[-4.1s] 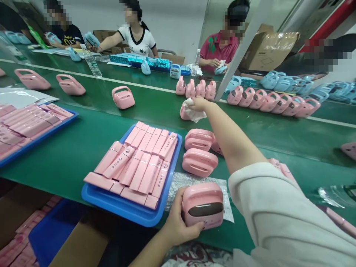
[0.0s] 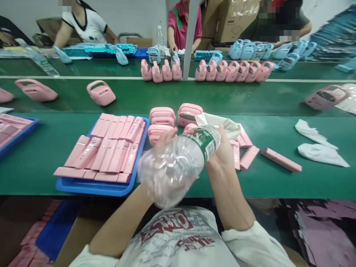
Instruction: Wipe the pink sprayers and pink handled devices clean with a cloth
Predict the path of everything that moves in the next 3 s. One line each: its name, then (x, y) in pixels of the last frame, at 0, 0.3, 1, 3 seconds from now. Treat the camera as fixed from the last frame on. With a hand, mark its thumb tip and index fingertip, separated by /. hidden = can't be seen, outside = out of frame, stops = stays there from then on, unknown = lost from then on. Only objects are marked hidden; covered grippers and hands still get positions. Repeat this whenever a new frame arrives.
white cloth: (220, 125) (215, 121) (192, 133) (192, 139)
clear plastic bottle with green label: (178, 163) (143, 154) (90, 119) (113, 130)
left hand: (195, 176)/(180, 133) (188, 155)/(165, 114) (157, 135)/(134, 108) (120, 137)/(127, 129)
right hand: (219, 121)/(204, 121) (211, 123)/(202, 117) (198, 132)/(192, 126) (196, 136)/(189, 133)

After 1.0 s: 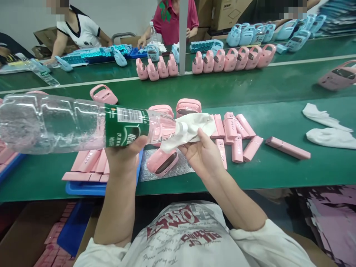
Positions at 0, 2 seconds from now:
clear plastic bottle with green label: (81, 125) (109, 133)
left hand: (151, 135)/(126, 109) (116, 139)/(124, 131)
right hand: (196, 127)/(189, 122) (193, 132)/(186, 129)

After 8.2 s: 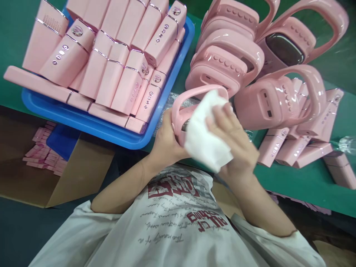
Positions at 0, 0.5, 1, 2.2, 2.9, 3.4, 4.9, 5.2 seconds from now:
white cloth: (205, 133) (263, 132) (253, 134) (224, 143) (228, 141) (222, 138) (266, 109) (235, 109)
pink handled device: (190, 119) (202, 123) (203, 122) (203, 122) (203, 121) (203, 120) (198, 137) (201, 149)
left hand: (205, 146)/(184, 112) (203, 151)/(184, 113) (203, 151)/(186, 114) (204, 152)/(186, 113) (203, 150)/(186, 112) (206, 149)/(188, 111) (194, 156)/(186, 117) (187, 164)/(189, 128)
right hand: (210, 149)/(206, 121) (258, 138)/(257, 122) (257, 137)/(268, 113) (228, 150)/(208, 133) (231, 152)/(215, 135) (225, 153)/(204, 134) (277, 127)/(262, 110) (256, 130)/(230, 118)

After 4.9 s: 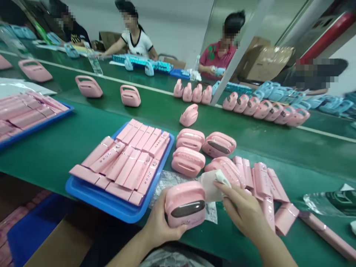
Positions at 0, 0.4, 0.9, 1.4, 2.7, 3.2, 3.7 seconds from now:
white cloth: (215, 184) (196, 185) (203, 191) (243, 226) hidden hidden (258, 225)
pink handled device: (185, 205) (187, 216) (190, 216) (228, 251) hidden hidden hidden
pink handled device: (189, 115) (189, 115) (189, 115) (189, 115) (198, 117) (203, 110) (161, 189)
left hand: (184, 225)/(175, 189) (180, 237)/(178, 197) unknown
right hand: (225, 195)/(212, 185) (209, 198)/(195, 191) (197, 220)/(203, 204) outside/(245, 247) unknown

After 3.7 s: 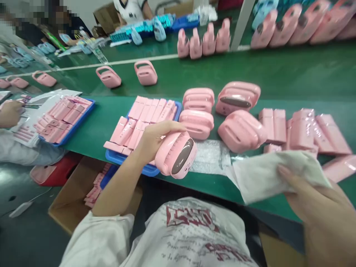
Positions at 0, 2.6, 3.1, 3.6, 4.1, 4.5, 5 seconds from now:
white cloth: (275, 175) (212, 159) (220, 154) (224, 153) (204, 158) (239, 165) (201, 178)
pink handled device: (176, 154) (194, 164) (205, 189) (198, 173) (203, 168) (210, 152) (207, 149)
left hand: (180, 134)/(187, 131) (190, 185)/(182, 155) (182, 190)/(199, 168) (180, 178)/(195, 163) (196, 176)/(193, 156) (193, 168)/(191, 148) (181, 152)/(201, 154)
right hand: (264, 165)/(262, 161) (205, 171)/(193, 157) (219, 159)/(208, 154) (219, 156)/(204, 148) (201, 175)/(189, 162) (227, 168)/(226, 154) (203, 198)/(192, 194)

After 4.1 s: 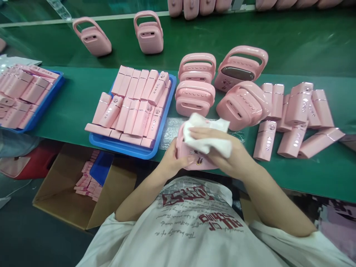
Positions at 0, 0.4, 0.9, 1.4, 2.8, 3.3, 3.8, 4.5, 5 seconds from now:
white cloth: (207, 135) (240, 141) (201, 157) (271, 128) (294, 100) (287, 112) (274, 132) (192, 131) (189, 139)
pink handled device: (197, 148) (204, 133) (201, 129) (216, 155) (276, 34) stops
pink handled device: (149, 34) (149, 34) (149, 34) (149, 34) (164, 15) (160, 35) (186, 133) (180, 128) (177, 128)
pink rectangular sprayer: (299, 104) (299, 104) (299, 104) (299, 104) (294, 86) (298, 49) stops
left hand: (197, 155)/(191, 136) (196, 147)/(190, 126) (181, 130)/(200, 132) (209, 172)/(207, 122) outside/(158, 5) outside (184, 133)/(194, 136) (183, 136)/(177, 112) (173, 125)/(178, 120)
right hand: (204, 153)/(190, 141) (227, 146)/(226, 131) (205, 175)/(193, 173) (255, 132)/(255, 135) (290, 105)/(301, 81) unknown

